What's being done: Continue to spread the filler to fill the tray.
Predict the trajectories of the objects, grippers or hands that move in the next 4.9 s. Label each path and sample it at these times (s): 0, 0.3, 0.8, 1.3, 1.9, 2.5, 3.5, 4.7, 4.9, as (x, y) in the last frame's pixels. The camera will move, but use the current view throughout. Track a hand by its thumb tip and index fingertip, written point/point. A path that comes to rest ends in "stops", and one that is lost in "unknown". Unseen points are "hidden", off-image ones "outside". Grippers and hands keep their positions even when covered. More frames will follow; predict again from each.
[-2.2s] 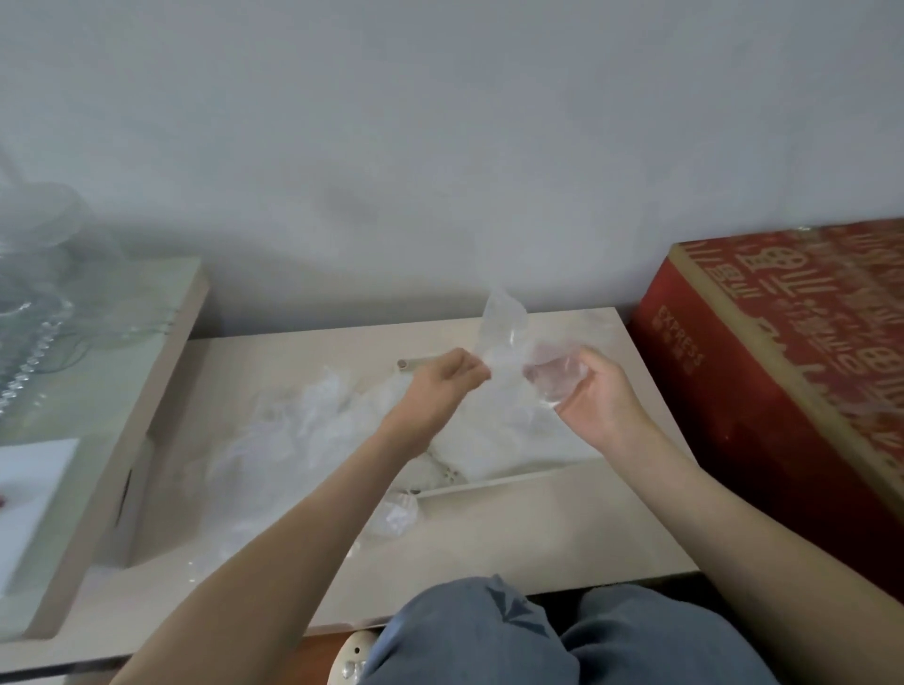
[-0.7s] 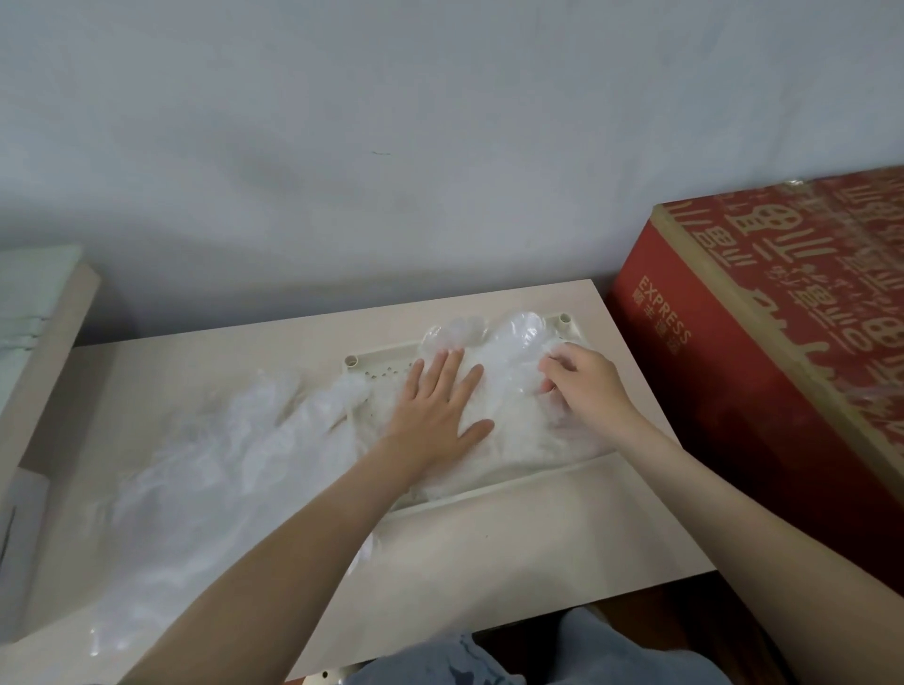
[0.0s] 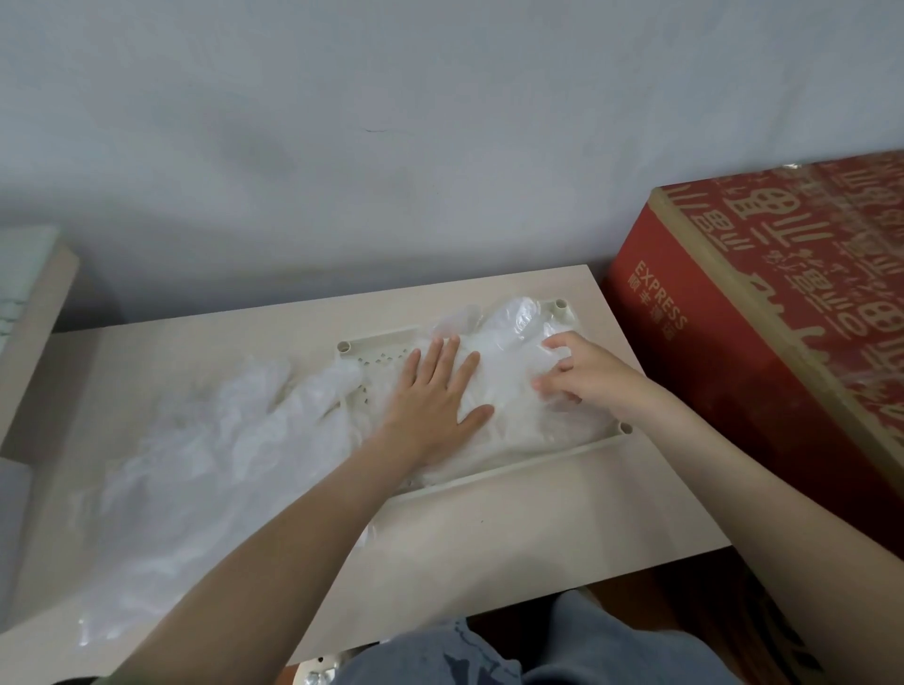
clear disposable plastic glove: hidden hidden hidden hidden (261, 461) (259, 451) (500, 380) stops
left hand: (488, 402)/(472, 346) (488, 401)/(472, 347) (490, 404)/(473, 348) (482, 367)/(457, 325) (281, 479)/(232, 447) (219, 417)/(216, 431) (469, 361)/(476, 368) (468, 357)/(456, 326) (487, 408)/(479, 370)
right hand: (529, 382)/(540, 347) (570, 369)/(567, 346) (498, 393)/(508, 346) (524, 372)/(541, 325) (405, 428)/(395, 403) (322, 463)/(327, 406) (525, 352)/(501, 346) (516, 345)/(512, 347) (512, 343)/(516, 349)

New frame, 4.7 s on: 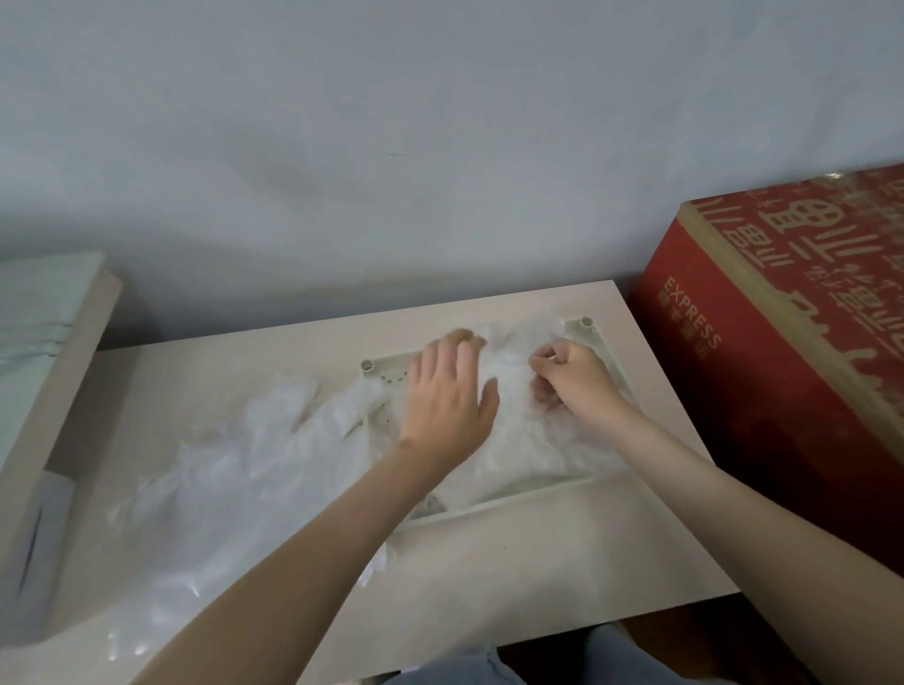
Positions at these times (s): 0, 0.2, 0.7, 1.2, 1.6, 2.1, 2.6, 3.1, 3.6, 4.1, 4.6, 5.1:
left hand: (489, 377)/(477, 345) (509, 428)/(501, 389) (508, 433)/(492, 369) stops
right hand: (539, 363)/(534, 365) (534, 361)/(538, 368) (573, 332)/(595, 309) (535, 427)/(552, 426) (575, 386)/(607, 409) (513, 404)/(509, 364) (610, 401)/(589, 356) (589, 451)/(595, 446) (590, 404)/(613, 424) (589, 430)/(587, 429) (612, 431)/(602, 426) (561, 448)/(555, 439)

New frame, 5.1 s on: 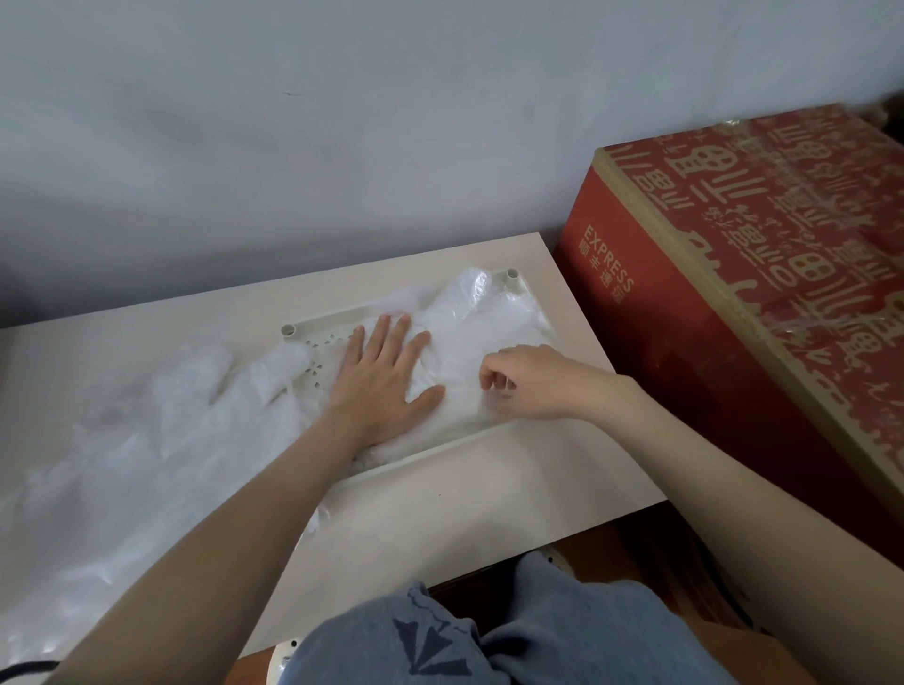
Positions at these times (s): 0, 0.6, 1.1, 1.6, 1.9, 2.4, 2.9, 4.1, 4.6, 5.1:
clear disposable plastic glove: (455, 360) (454, 359) (454, 359) (455, 360) (453, 360) (454, 360) (454, 361) (439, 359) (445, 362) (425, 372)
left hand: (438, 384)/(422, 330) (439, 382)/(421, 329) (438, 382)/(422, 329) (438, 382)/(422, 329) (438, 383)/(421, 330) (438, 384)/(420, 330) (438, 384)/(421, 331) (449, 397)/(422, 326) (433, 378)/(412, 316) (244, 365)/(249, 344)
right hand: (490, 397)/(484, 389) (477, 404)/(492, 381) (498, 384)/(490, 376) (511, 374)/(494, 353) (520, 371)/(496, 341) (498, 364)/(499, 350) (518, 360)/(500, 350) (442, 380)/(438, 328) (498, 368)/(491, 321) (465, 377)/(448, 314)

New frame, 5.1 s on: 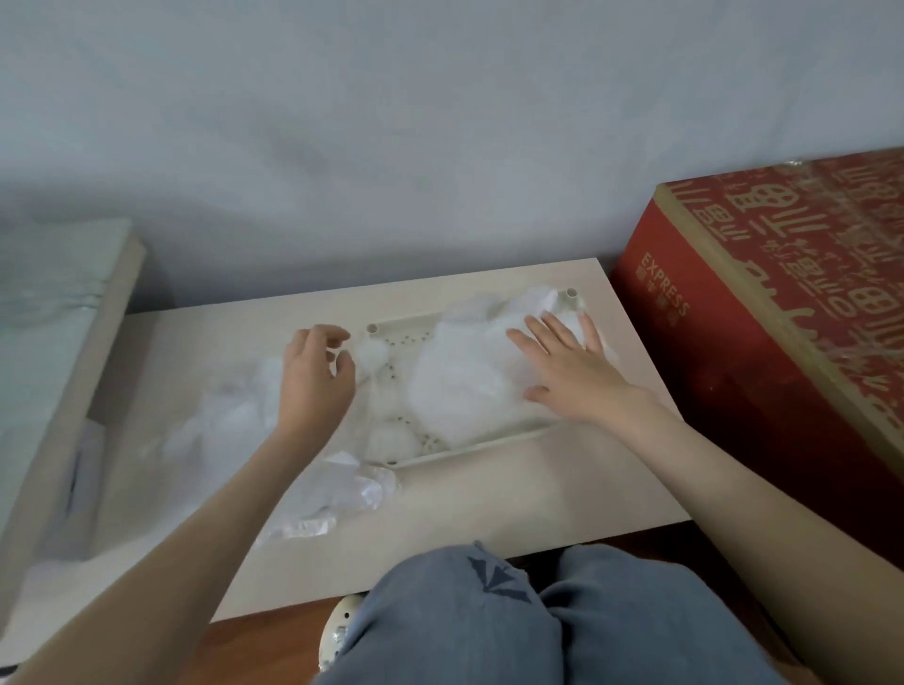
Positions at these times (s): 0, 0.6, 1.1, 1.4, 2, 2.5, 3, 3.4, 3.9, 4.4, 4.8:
clear disposable plastic glove: hidden (282, 444) (376, 371) (473, 344) (497, 361) (499, 368) (506, 359) (510, 360) (506, 360) (504, 363) (512, 362)
left hand: (339, 353)/(344, 337) (247, 420)/(245, 423) (393, 364)/(397, 360) (422, 314)/(392, 287) (420, 360)/(444, 351) (459, 331)/(462, 341) (483, 343)/(470, 312) (495, 380)/(473, 343) (494, 379)/(473, 324) (485, 357)/(471, 326) (489, 374)/(464, 331)
right hand: (524, 381)/(512, 324) (372, 405)/(382, 399) (367, 325)/(360, 331) (477, 309)/(473, 294) (544, 320)/(543, 328) (518, 333)/(519, 325) (538, 349)/(524, 330) (546, 346)/(536, 332) (502, 346)/(513, 322) (520, 368)/(523, 365) (572, 351)/(573, 353)

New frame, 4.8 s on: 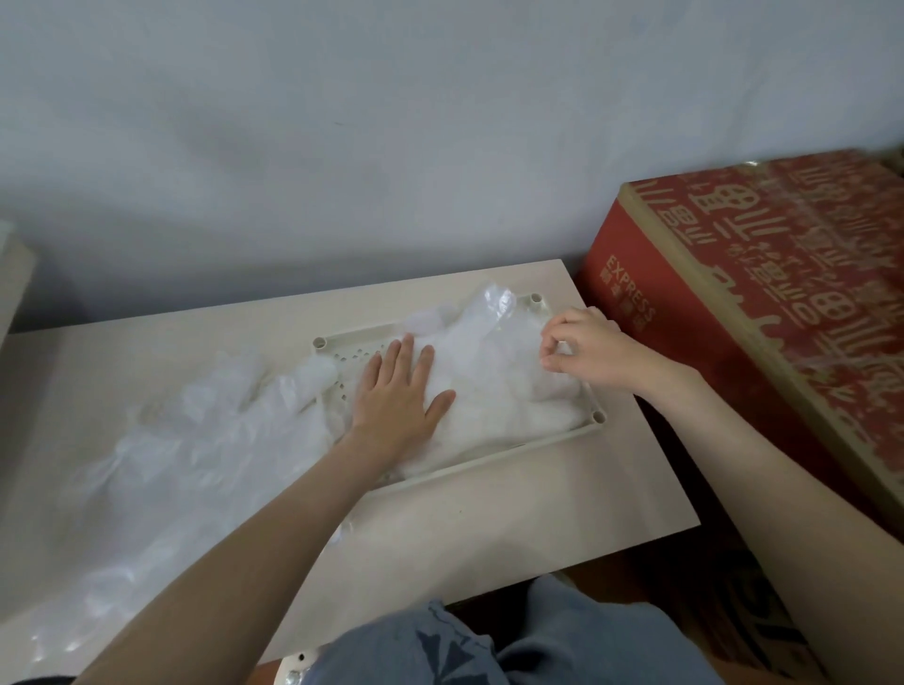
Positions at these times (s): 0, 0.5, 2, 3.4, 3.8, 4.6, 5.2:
clear disposable plastic glove: hidden hidden hidden (238, 459) (235, 464) (411, 365) (332, 425)
left hand: (453, 389)/(426, 340) (453, 385)/(427, 339) (456, 394)/(426, 344) (197, 475)/(199, 459) (227, 393)/(231, 396) (372, 341)/(391, 358) (296, 399)/(285, 395)
right hand: (541, 361)/(542, 364) (518, 417)/(532, 391) (454, 398)/(453, 351) (365, 422)/(346, 411) (301, 439)/(309, 415) (450, 345)/(432, 308) (362, 365)/(365, 377)

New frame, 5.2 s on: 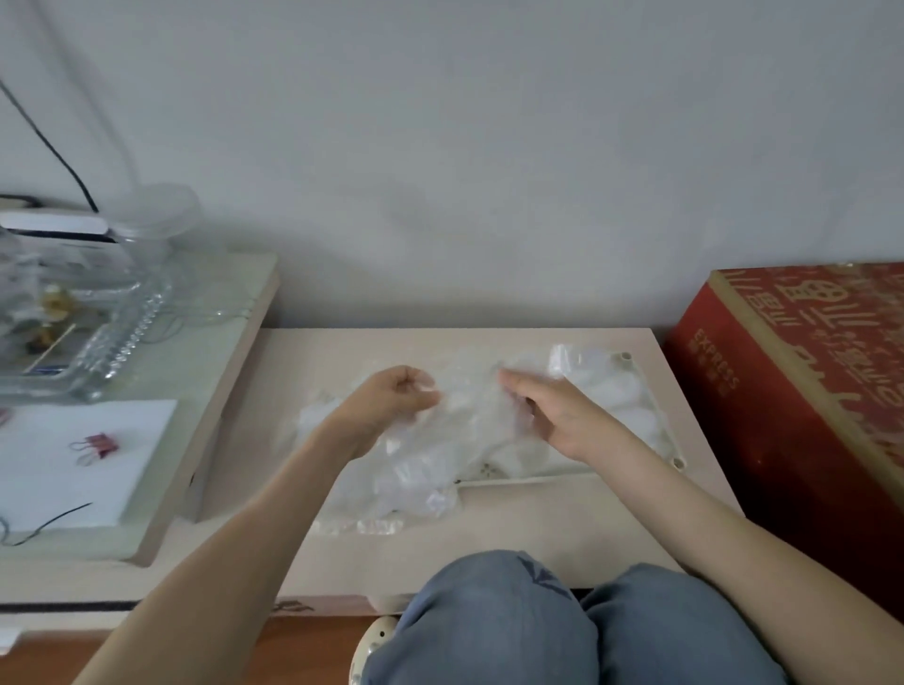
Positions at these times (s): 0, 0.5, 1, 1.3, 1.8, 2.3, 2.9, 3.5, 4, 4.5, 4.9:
clear disposable plastic glove: (463, 417) (390, 419) (399, 421) (427, 425) (445, 417) (526, 407) (580, 399) (563, 413) (557, 416) (571, 414) (571, 411)
left hand: (439, 395)/(432, 391) (340, 388)/(310, 413) (352, 410)/(337, 376) (426, 392)/(435, 394) (432, 358)/(427, 381) (506, 319)/(497, 363) (548, 349)/(546, 370) (529, 373)/(512, 388) (517, 387)/(511, 354) (556, 427)/(551, 383) (557, 424)/(553, 382)
right hand: (493, 375)/(494, 385) (470, 389)/(462, 405) (478, 383)/(470, 396) (488, 371)/(488, 390) (494, 373)/(485, 392) (550, 363)/(544, 377) (613, 355)/(609, 357) (589, 361)/(597, 367) (581, 383)/(585, 386) (598, 382)/(601, 385) (580, 412)/(596, 402)

